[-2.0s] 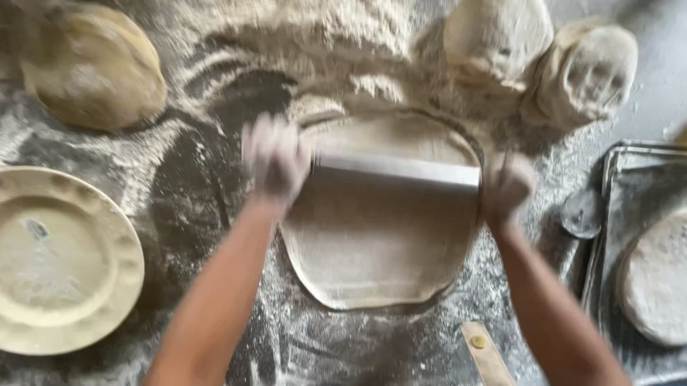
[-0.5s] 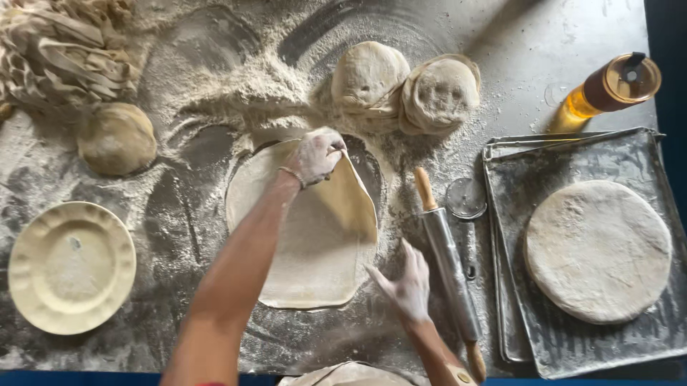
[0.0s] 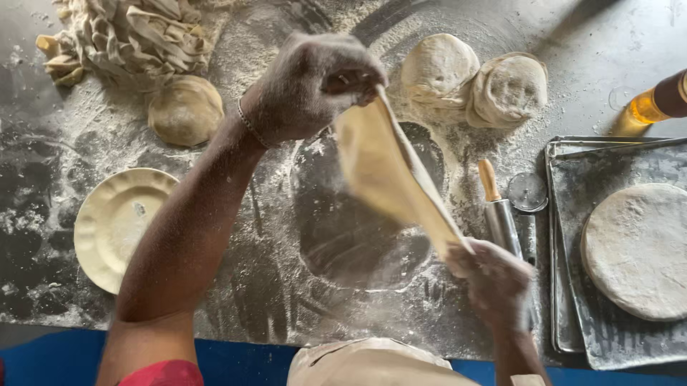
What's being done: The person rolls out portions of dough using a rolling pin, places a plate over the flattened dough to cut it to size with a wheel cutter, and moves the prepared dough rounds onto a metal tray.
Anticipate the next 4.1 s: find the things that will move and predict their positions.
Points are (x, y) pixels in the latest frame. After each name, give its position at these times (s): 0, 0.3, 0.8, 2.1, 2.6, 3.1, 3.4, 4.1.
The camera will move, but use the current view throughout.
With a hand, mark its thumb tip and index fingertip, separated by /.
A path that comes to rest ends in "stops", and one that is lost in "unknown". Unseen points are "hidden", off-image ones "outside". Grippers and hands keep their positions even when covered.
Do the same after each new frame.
cream plate: (127, 223) (127, 223) (133, 246) (372, 205) (382, 210) (367, 211) (375, 212) (390, 207)
metal wheel cutter: (529, 204) (529, 204) (529, 204) (379, 293) (400, 304) (416, 161) (334, 193) (454, 212)
flat pale dough sheet: (392, 172) (368, 197) (343, 218) (299, 211) stops
left hand: (368, 82)/(375, 83) (295, 147)/(305, 158) (188, 279)/(176, 250) (383, 238)/(389, 204) (393, 230)/(403, 204) (390, 230)/(392, 207) (391, 240)/(395, 220) (326, 241)/(319, 228)
right hand: (459, 249)/(457, 242) (403, 284)/(407, 275) (349, 259)/(363, 226) (387, 287)/(375, 300) (414, 296)/(408, 303) (428, 171)/(434, 169) (353, 186)/(348, 181) (462, 226)/(465, 207)

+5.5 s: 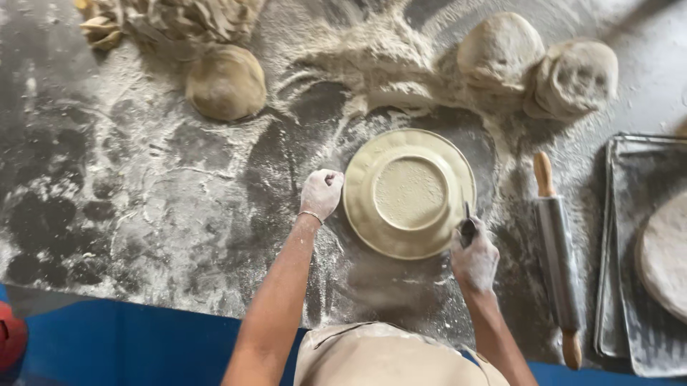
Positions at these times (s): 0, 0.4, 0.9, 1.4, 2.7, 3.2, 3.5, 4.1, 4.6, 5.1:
cream plate: (409, 194) (410, 194) (236, 227) (212, 238) stops
metal wheel cutter: (468, 223) (481, 220) (490, 258) (487, 267) (435, 193) (435, 193) (435, 193) (435, 193) (481, 204) (490, 205)
flat pale dough sheet: (316, 194) (316, 194) (316, 194) (414, 184) outside outside (672, 243) stops
stack of yellowish dough portions: (225, 83) (225, 83) (225, 83) (225, 83) (225, 83) (225, 83) (225, 83) (225, 83) (195, 86) (199, 80)
left hand: (342, 179)/(339, 180) (366, 173)/(370, 166) (294, 201)/(281, 204) (459, 257)/(479, 237) (607, 225)/(589, 224) (616, 233)/(595, 234) (602, 246)/(589, 244) (209, 171)/(212, 166) (189, 101)/(167, 110) (185, 85)/(168, 85)
right hand: (456, 233)/(469, 224) (464, 236)/(474, 229) (495, 266)/(488, 272) (491, 278)/(488, 287) outside (683, 309)/(684, 303) outside (553, 221)/(577, 202) (484, 238)/(507, 227) (487, 243)/(512, 238)

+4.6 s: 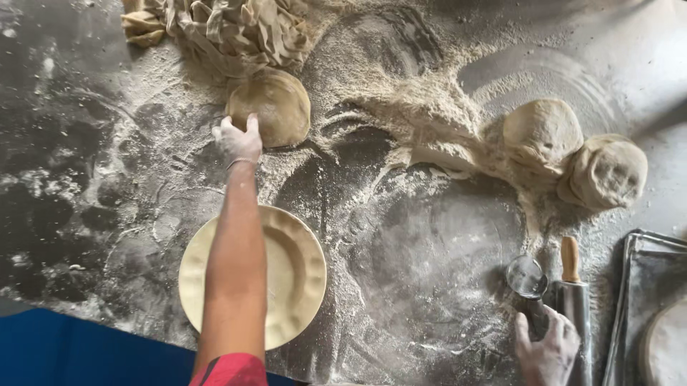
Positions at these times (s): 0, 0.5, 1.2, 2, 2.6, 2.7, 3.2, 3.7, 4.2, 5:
steel rolling pin with wooden handles: (577, 327) (577, 327) (577, 327) (590, 347) (588, 360) (584, 362) (453, 318) (454, 248) (457, 261) (428, 363)
metal wheel cutter: (529, 287) (538, 290) (615, 263) (626, 266) stops
stack of yellowish dough portions: (269, 107) (277, 104) (308, 148) stops
flat pale dough sheet: hidden (271, 93) (349, 140) (427, 199) (467, 240) (460, 244) (462, 288) (444, 287) (455, 263) (450, 278)
left hand: (254, 117)/(227, 119) (256, 102)/(237, 96) (353, 145)/(356, 143) (412, 181)/(421, 169) (448, 230)/(448, 193) (448, 241)/(447, 205) (415, 271)/(405, 256) (400, 200)/(390, 207) (386, 208)/(386, 213) (379, 282)/(370, 292)
right hand: (524, 320)/(548, 314) (521, 322)/(547, 322) (601, 306)/(618, 304) (579, 367)/(602, 374) outside outside (476, 372)/(498, 380) (533, 278)/(529, 296) (541, 270)/(537, 285) outside

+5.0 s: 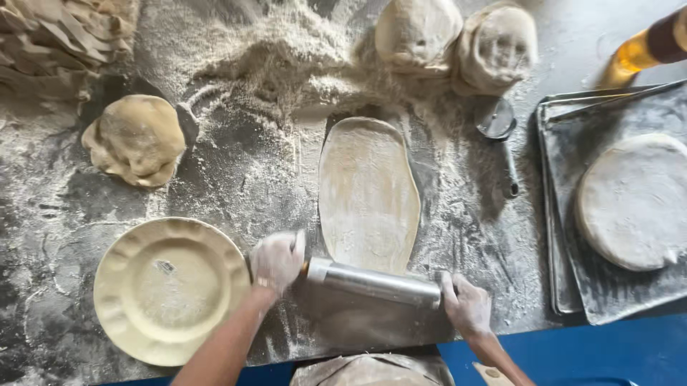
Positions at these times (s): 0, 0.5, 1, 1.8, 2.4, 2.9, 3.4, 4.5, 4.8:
steel rolling pin with wooden handles: (374, 283) (502, 221) (499, 202) (499, 202) (499, 202) (507, 222) (355, 231) (334, 99) (354, 211)
flat pale dough sheet: (368, 196) (378, 196) (421, 191) (382, 155) (346, 196) (335, 202) (348, 191) (359, 155) (342, 168)
left hand: (299, 232)/(296, 245) (374, 122)/(374, 122) (422, 227)/(429, 226) (314, 180)/(319, 185) (323, 225)/(307, 193) (426, 240)/(429, 203) (251, 188)/(238, 167) (234, 118)/(237, 129) (258, 207)/(259, 214)
right hand: (452, 274)/(454, 290) (530, 277)/(525, 285) (416, 224)/(451, 164) (426, 225)/(422, 218) (386, 141)/(373, 123) (499, 280)/(522, 285) (420, 248)/(432, 245) (410, 51)/(414, 64) (428, 160)/(435, 175)

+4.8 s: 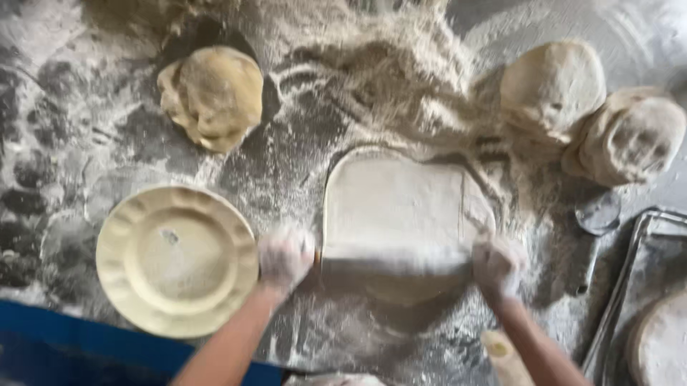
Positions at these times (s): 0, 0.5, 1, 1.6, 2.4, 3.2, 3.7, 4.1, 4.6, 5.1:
steel rolling pin with wooden handles: (395, 262) (393, 281) (397, 261) (389, 272) (412, 143) (502, 284) (535, 295) stops
cream plate: (177, 261) (177, 261) (177, 261) (177, 261) (177, 261) (177, 261) (177, 261) (177, 261) (177, 261) (157, 272)
flat pale dough sheet: (403, 220) (402, 204) (407, 221) (409, 224) (411, 217) (411, 219) (407, 229) (414, 240) (498, 337) (323, 262)
left hand: (304, 227)/(303, 235) (309, 247)/(305, 261) (332, 199)/(327, 208) (320, 208)/(314, 222) (320, 120)/(317, 133) (437, 238)/(436, 201) (379, 146)/(368, 99) (367, 143)/(373, 139) (334, 327)/(339, 328) (227, 307)/(210, 270)
right hand: (487, 235)/(487, 250) (478, 269)/(479, 283) (484, 277)/(480, 296) (479, 273)/(477, 291) (513, 139)/(510, 153) (539, 362)/(519, 366) (498, 200)/(521, 188) (546, 194)/(542, 187) outside (409, 346)/(416, 325)

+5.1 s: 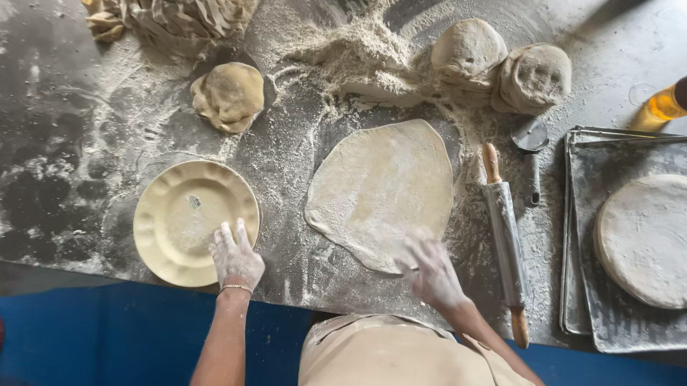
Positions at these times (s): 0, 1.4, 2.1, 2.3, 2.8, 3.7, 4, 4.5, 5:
cream plate: (196, 223) (389, 181) (390, 187) (387, 189) (385, 194) (393, 179) stops
metal wheel cutter: (531, 146) (495, 229) (397, 272) (447, 265) (410, 132) (433, 241) (447, 217) (430, 213) (444, 244)
strip of dough trimming: hidden hidden hidden hidden hidden hidden (361, 198) (332, 192) (368, 207)
left hand: (248, 254)/(237, 218) (371, 201)/(367, 176) (403, 212)/(407, 177) (404, 215)/(406, 178) (409, 208)/(401, 174) (337, 212)/(339, 213) (346, 211)/(344, 212) (299, 222)/(302, 214) (366, 238)/(349, 190)
right hand: (398, 262)/(403, 247) (490, 240)/(483, 233) (406, 267)/(401, 277) (452, 262)/(452, 269) (423, 139)/(415, 132) (433, 264)/(445, 233) (427, 238)/(440, 220) (404, 230)/(405, 224) (419, 255)/(425, 251)

